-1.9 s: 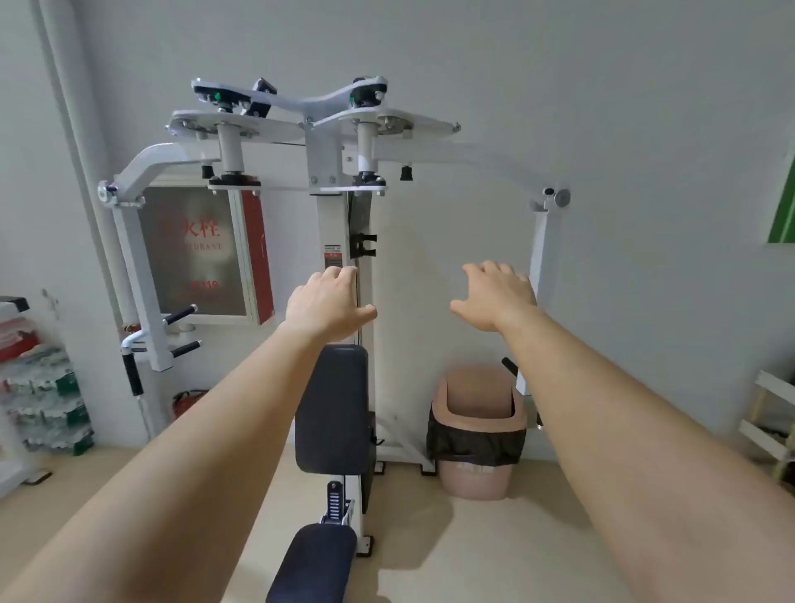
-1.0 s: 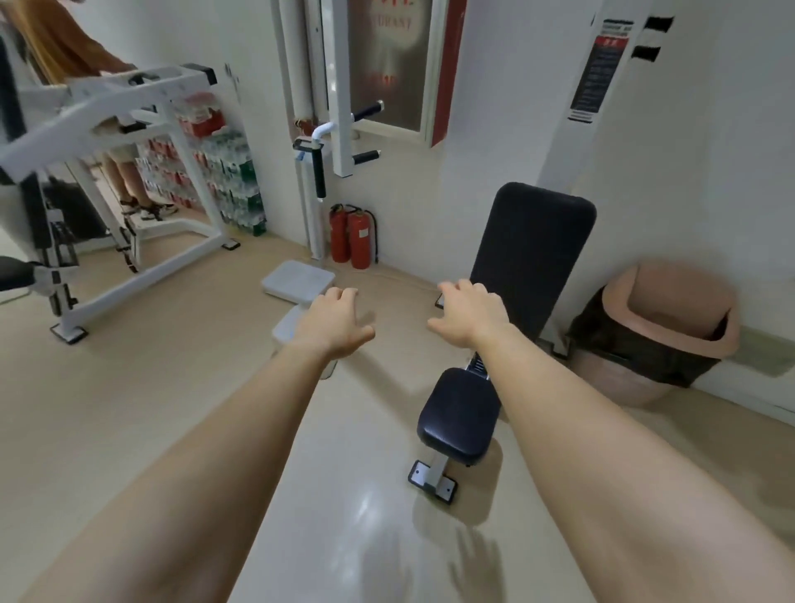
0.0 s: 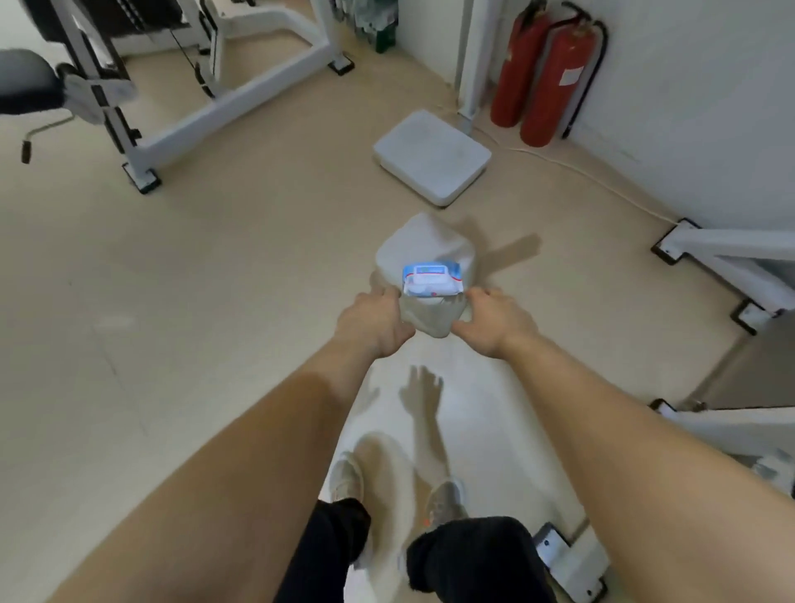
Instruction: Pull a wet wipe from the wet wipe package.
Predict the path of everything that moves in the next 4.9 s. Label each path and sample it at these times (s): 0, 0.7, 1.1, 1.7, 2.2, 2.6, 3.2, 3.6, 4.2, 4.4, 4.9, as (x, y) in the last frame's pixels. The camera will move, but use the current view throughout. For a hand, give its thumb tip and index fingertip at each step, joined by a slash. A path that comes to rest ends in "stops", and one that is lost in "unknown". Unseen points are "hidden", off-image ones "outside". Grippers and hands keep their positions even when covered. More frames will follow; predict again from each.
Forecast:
left hand: (406, 322)/(393, 294) (435, 286)/(435, 275) (423, 256)/(425, 249) (438, 279)/(443, 279) (423, 275)/(427, 275) (413, 282)/(419, 282) (424, 282)/(417, 276) (426, 281)/(419, 272) (424, 273)/(428, 275) (423, 272)/(425, 275) (420, 272)/(418, 273)
right hand: (455, 322)/(466, 296) (445, 291)/(450, 280) (444, 293)/(448, 284) (450, 292)/(444, 281) (442, 282)/(443, 280) (433, 277)/(432, 276) (431, 271)/(434, 273) (426, 273)/(429, 276) (438, 269)/(437, 275) (448, 278)/(435, 275) (440, 278)/(432, 274)

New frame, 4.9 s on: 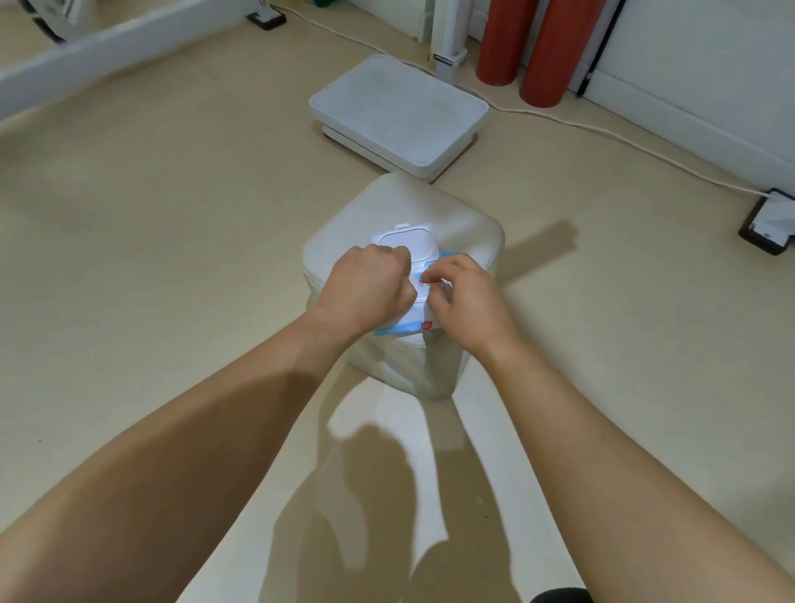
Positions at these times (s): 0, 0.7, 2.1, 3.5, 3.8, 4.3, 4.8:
white wet wipe: hidden (410, 277) (440, 227) (431, 213) (431, 209) (430, 219) (433, 230)
left hand: (395, 275)/(390, 277) (403, 273)/(401, 272) (413, 239)/(410, 218) (412, 191)/(424, 198) (423, 201)/(422, 212) (427, 202)/(424, 194) (421, 213)/(411, 196)
right hand: (439, 286)/(421, 278) (429, 274)/(426, 275) (475, 209)/(476, 210) (442, 215)/(434, 196) (436, 202)/(429, 207) (448, 211)/(444, 201) (444, 216)/(455, 197)

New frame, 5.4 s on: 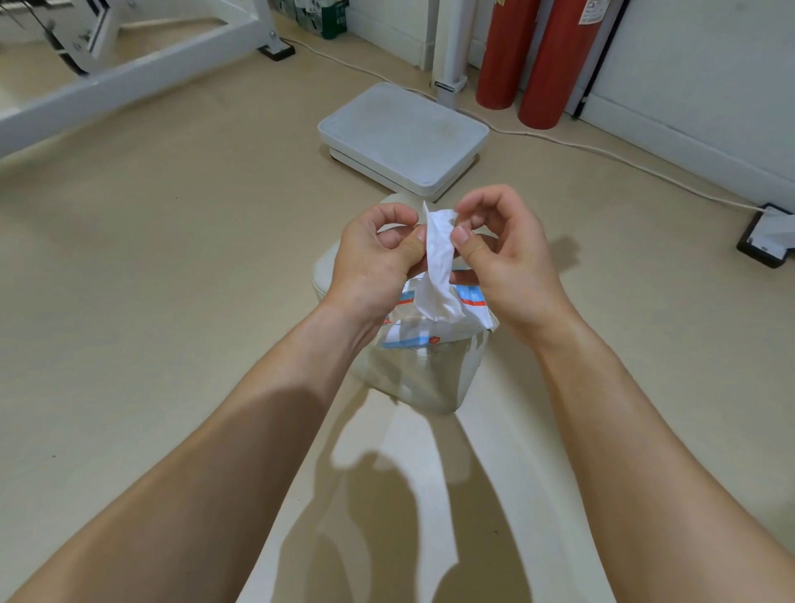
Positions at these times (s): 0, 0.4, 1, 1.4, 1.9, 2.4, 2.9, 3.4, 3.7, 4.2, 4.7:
blue and white wet wipe package: (435, 316) (435, 316) (435, 316) (435, 316) (435, 316) (423, 312) (426, 311) (415, 315) (412, 318) stops
white wet wipe: (437, 255) (432, 238) (413, 261) (346, 218) (353, 269) (385, 336) (391, 352) (390, 346) (394, 347) (393, 340) (394, 339)
white wet wipe: hidden hidden (477, 260) (502, 252) (489, 281) (450, 283) (448, 290) (430, 295) (418, 305) (415, 302) (410, 298)
left hand: (426, 232)/(414, 226) (389, 227)/(395, 215) (362, 241)/(382, 246) (295, 232)/(307, 226) (346, 214)/(339, 228) (427, 285)/(406, 282) (410, 296)/(408, 293) (397, 294)/(395, 302) stops
right hand: (456, 233)/(459, 212) (476, 228)/(472, 212) (499, 267)/(480, 258) (519, 266)/(501, 244) (501, 260)/(490, 255) (459, 273)/(463, 260) (469, 282)/(461, 272) (442, 304)/(435, 314) (423, 310)/(411, 296) (425, 316)/(406, 299) (416, 296)/(433, 306)

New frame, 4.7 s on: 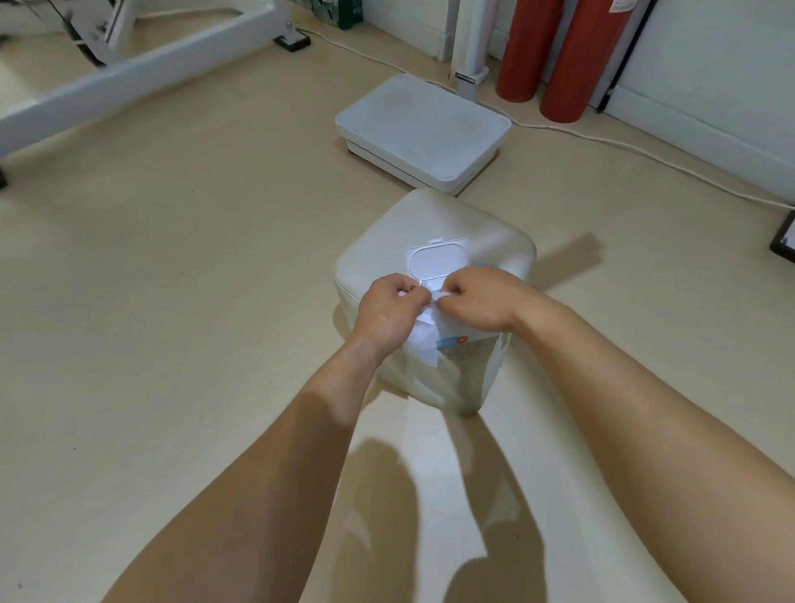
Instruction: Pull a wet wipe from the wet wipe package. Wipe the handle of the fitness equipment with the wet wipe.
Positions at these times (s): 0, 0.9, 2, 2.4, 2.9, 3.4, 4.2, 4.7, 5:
blue and white wet wipe package: (447, 321) (450, 329) (447, 311) (444, 311) (442, 294) stops
white wet wipe: (421, 341) (420, 344) (416, 348) (396, 370) (411, 318) hidden hidden hidden hidden
left hand: (423, 292)/(425, 299) (425, 296)/(425, 302) (427, 283)/(414, 254) (437, 303)/(437, 318) (399, 285)/(422, 268) unknown
right hand: (444, 297)/(463, 307) (451, 319)/(451, 330) (475, 338)/(468, 308) (465, 322)/(452, 313) (451, 318)/(453, 279) unknown

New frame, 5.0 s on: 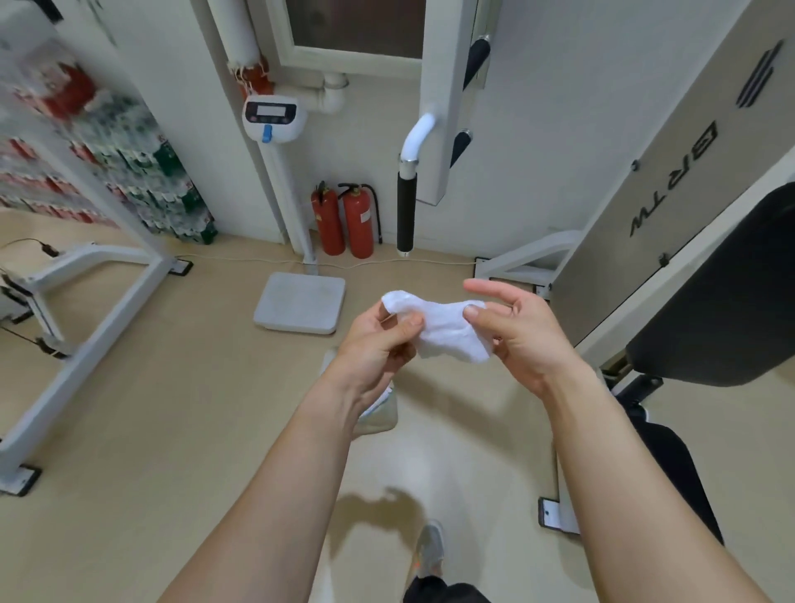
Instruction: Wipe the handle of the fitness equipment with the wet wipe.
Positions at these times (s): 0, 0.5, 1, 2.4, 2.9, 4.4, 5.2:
white wet wipe: (441, 327) (408, 248) (380, 204) (403, 193) (412, 190) (404, 209) (382, 193)
white machine handle with black grip: (406, 205) (406, 205) (406, 205) (406, 205) (406, 205) (418, 210) (407, 187)
left hand: (422, 320)/(419, 310) (386, 228)/(394, 229) (369, 191)/(364, 183) (378, 182)/(381, 179) (395, 206)/(388, 185) (409, 184)/(410, 177) (420, 132)/(398, 153)
right hand: (464, 313)/(463, 287) (423, 249)/(432, 221) (401, 187)/(413, 177) (436, 204)/(434, 194) (432, 196)/(426, 186) (439, 183)/(451, 189) (383, 165)/(392, 188)

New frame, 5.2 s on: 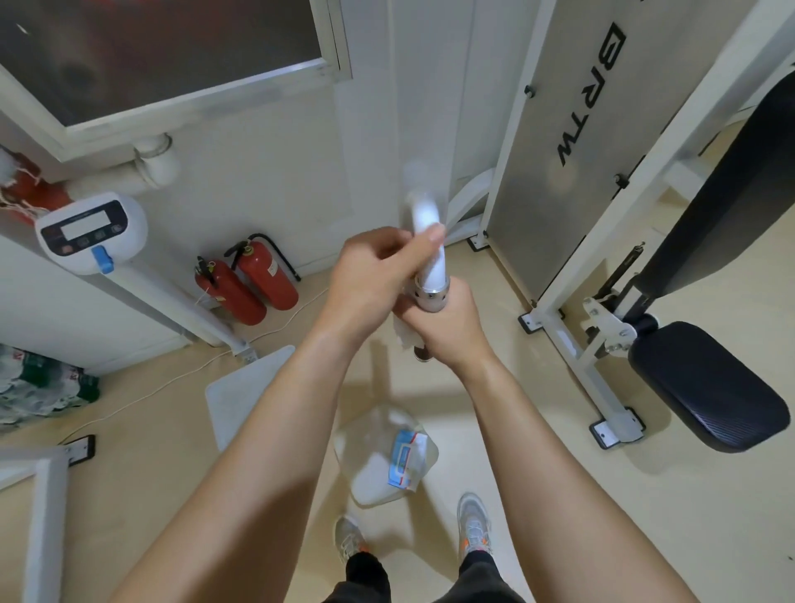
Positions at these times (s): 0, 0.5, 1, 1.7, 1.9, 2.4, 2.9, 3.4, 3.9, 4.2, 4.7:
white wet wipe: (409, 331) (414, 334) (410, 345) (417, 330) (409, 347) (416, 339) (458, 319) (436, 342) (395, 391) (342, 366) (311, 270)
white machine handle with black grip: (431, 300) (437, 300) (434, 304) (437, 300) (425, 305) (429, 306) (465, 304) (448, 300) (419, 318) (431, 315) (431, 315)
left hand: (437, 234)/(413, 274) (463, 246)/(424, 268) (459, 234)/(425, 268) (462, 237)/(432, 258) (450, 247)/(407, 273) (455, 238)/(416, 269) (493, 249)/(459, 272) (473, 250)/(433, 273) (440, 241)/(389, 269) (327, 282)/(335, 295) (300, 248)/(289, 249)
right hand: (391, 294)/(411, 311) (404, 303)/(417, 315) (406, 321)/(418, 341) (414, 313)/(423, 329) (398, 312)/(407, 316) (402, 327)/(417, 344) (441, 292)/(451, 308) (421, 300)/(429, 300) (392, 351)/(395, 360) (352, 338)/(341, 345) (335, 239)/(330, 247)

